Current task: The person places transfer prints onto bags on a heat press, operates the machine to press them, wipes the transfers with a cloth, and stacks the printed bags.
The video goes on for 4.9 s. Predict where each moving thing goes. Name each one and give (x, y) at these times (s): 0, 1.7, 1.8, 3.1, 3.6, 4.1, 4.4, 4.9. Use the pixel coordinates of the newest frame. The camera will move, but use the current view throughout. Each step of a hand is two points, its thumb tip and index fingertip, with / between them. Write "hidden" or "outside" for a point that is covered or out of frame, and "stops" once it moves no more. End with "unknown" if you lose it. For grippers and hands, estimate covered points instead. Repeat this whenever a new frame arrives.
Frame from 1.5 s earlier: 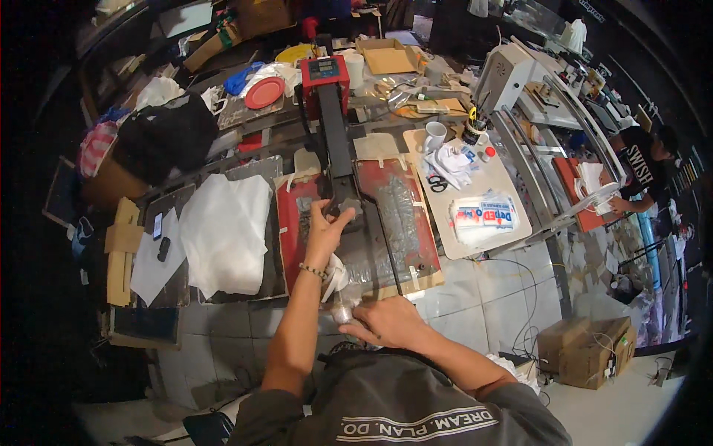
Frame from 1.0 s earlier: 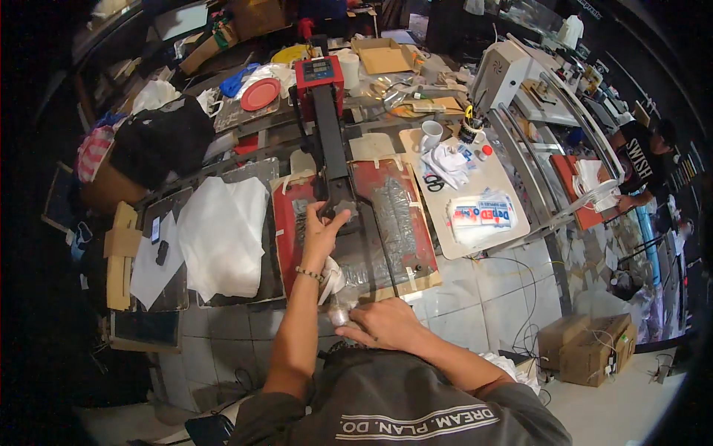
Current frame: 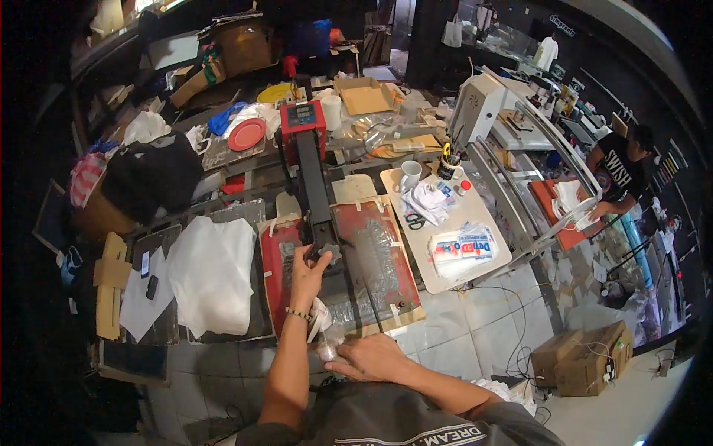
heat press upper platen with lever: (339, 268) (339, 268) (339, 268) hidden hidden (316, 156) stops
clear logo transfer film: hidden hidden hidden hidden (324, 280) (324, 280) (335, 262) (333, 264)
left hand: (329, 253)/(313, 248) (329, 252)/(315, 248) (330, 250)/(315, 247) (315, 311)/(319, 300) (320, 319)/(324, 309) (352, 337)/(342, 331) (335, 299)/(323, 273) (309, 281)/(302, 276)

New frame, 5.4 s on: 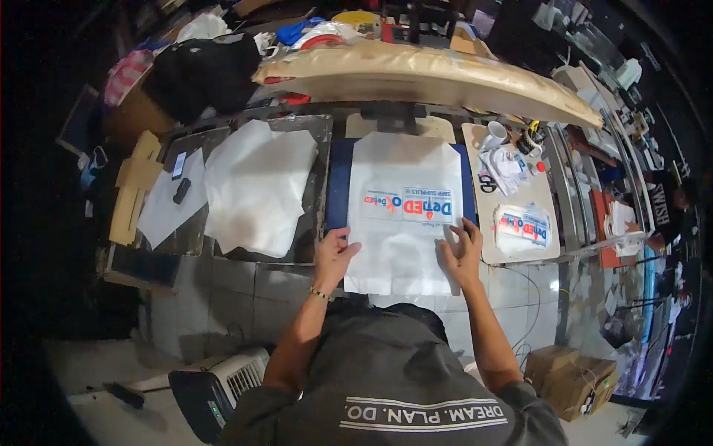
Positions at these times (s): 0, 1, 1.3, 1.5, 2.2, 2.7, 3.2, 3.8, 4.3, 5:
left hand: (359, 246)/(349, 233) (351, 229)/(344, 222) (351, 231)/(343, 222) (354, 232)/(345, 220) (351, 231)/(343, 218) (355, 229)/(347, 216) (385, 229)/(378, 214) (367, 196)/(363, 192) (379, 209)/(377, 209) (377, 198)/(372, 194)
right hand: (442, 244)/(452, 229) (434, 247)/(440, 228) (437, 242)/(446, 223) (436, 243)/(448, 223) (430, 245)/(448, 221) (430, 247)/(448, 221) (428, 247)/(447, 219) (430, 247)/(444, 219) (429, 247)/(453, 216) (435, 244)/(458, 215)

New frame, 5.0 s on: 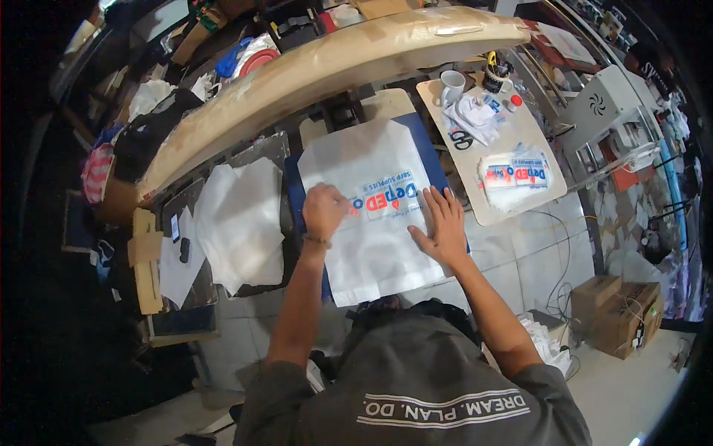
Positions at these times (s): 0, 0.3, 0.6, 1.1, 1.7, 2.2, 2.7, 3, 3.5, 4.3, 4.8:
white wiping cloth: (471, 117) (471, 117) (471, 117) (471, 117) (476, 114) (380, 195) (364, 206) (392, 196) (363, 213) (354, 243) (376, 204)
left hand: (345, 201)/(338, 199) (342, 203)/(336, 202) (345, 206)/(339, 206) (351, 228)/(350, 221) (382, 233)/(377, 217) (357, 202)/(364, 175) (367, 203)/(368, 187) (406, 192)/(405, 180) (364, 199)/(360, 187) (381, 223)/(367, 216) (383, 183)/(369, 183)
right hand: (414, 230)/(429, 192) (413, 229)/(427, 190) (413, 232)/(428, 193) (449, 181)/(455, 173) (476, 128)/(484, 117) (414, 195)/(411, 167) (421, 211)/(425, 178) (418, 213)/(421, 181) (426, 206)/(424, 179) (427, 205)/(422, 178) (425, 209)/(419, 184)

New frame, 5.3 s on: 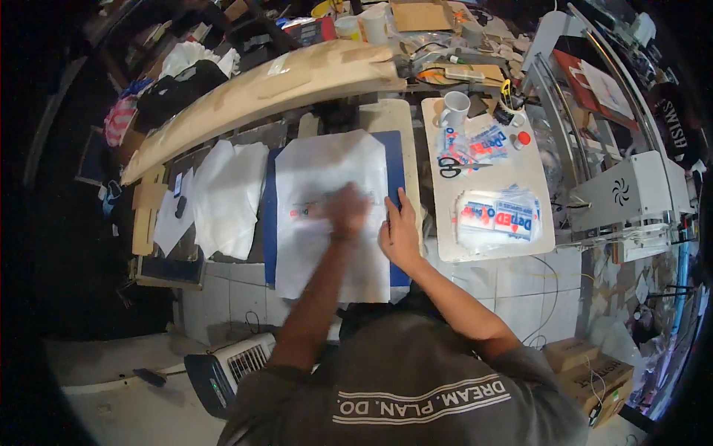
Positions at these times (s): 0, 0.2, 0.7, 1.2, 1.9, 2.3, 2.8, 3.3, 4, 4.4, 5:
white wiping cloth: (348, 212) (319, 212) (335, 211) (356, 209) (358, 211) (335, 216) (277, 229) (494, 172) (488, 154) stops
clear logo transfer film: (323, 207) (323, 207) (323, 207) (323, 207) (323, 207) (323, 207) (323, 207) (323, 207) (326, 211) (334, 206) (269, 200)
left hand: (357, 199)/(344, 192) (338, 194)/(328, 190) (351, 193)/(339, 187) (370, 193)/(359, 187) (377, 196)/(363, 185) (352, 198)/(341, 191) (292, 213)/(284, 204) (404, 240)/(405, 212) (351, 218)/(348, 219) (344, 194)/(343, 193) (251, 187)/(250, 194)
right hand: (388, 223)/(389, 197) (391, 224)/(394, 199) (387, 224)/(389, 198) (389, 225)/(394, 200) (394, 224)/(398, 199) (389, 226)/(392, 200) (391, 222)/(395, 196) (509, 145)/(506, 144) (363, 260)/(369, 254) (363, 260)/(365, 242) (386, 237)/(401, 215)

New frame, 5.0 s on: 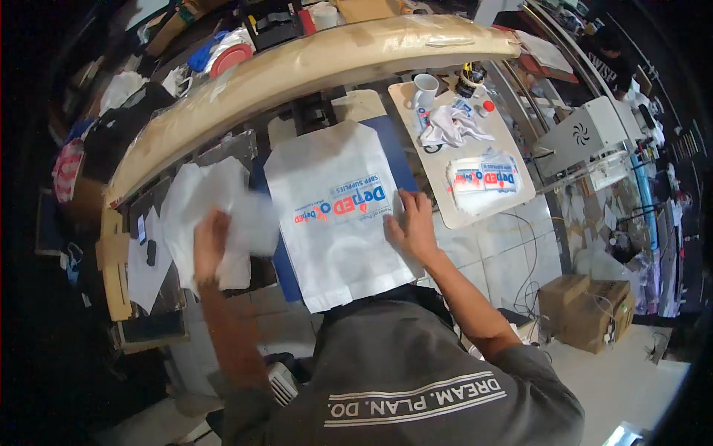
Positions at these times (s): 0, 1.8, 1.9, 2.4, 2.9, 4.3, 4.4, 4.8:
white fabric bag: (340, 214) (496, 376) (492, 378) (490, 384) (496, 379) hidden hidden hidden
white fabric bag: (200, 212) (200, 212) (200, 212) (200, 212) (200, 212) (200, 212) (196, 244) (308, 243)
left hand: (225, 216)/(224, 225) (521, 339)/(527, 332) (516, 339)/(523, 331) (512, 363)/(517, 356) (521, 365)/(534, 363) (222, 254)/(226, 258) (203, 258)/(200, 253) (290, 297)/(265, 287)
right hand: (387, 220)/(396, 195) (476, 377)/(471, 387) (477, 382)/(469, 388) (467, 397)/(463, 396) (455, 397)/(450, 405) (327, 256)/(329, 245) (297, 256)/(305, 249) (357, 253)/(350, 246)

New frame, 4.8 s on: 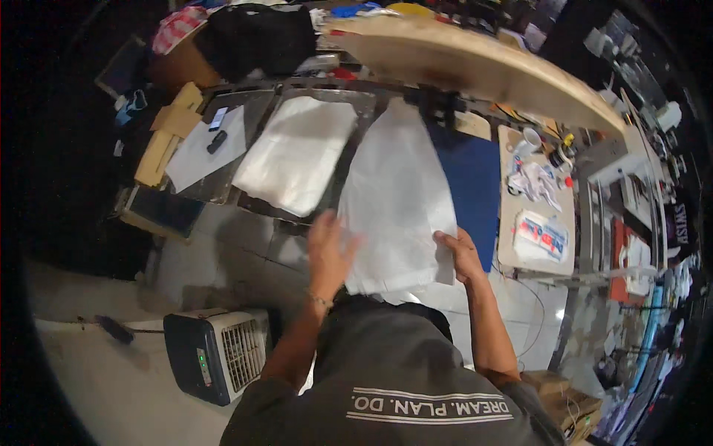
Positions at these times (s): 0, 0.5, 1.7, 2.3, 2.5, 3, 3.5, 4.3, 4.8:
white fabric bag: (397, 206) (421, 230) (423, 204) stops
clear logo transfer film: (541, 234) (541, 234) (540, 235) (539, 236) (540, 235) (539, 231) (539, 231) (564, 219) (546, 233)
left hand: (358, 238)/(341, 216) (364, 244)/(353, 233) (424, 211)/(424, 182) stops
right hand: (437, 234)/(431, 228) (459, 268)/(455, 263) (525, 251)/(527, 244) (523, 252)/(523, 250) (527, 250)/(527, 248) (525, 247)/(528, 244) (533, 246)/(534, 241) (555, 229)/(555, 230) (552, 235)/(552, 236)

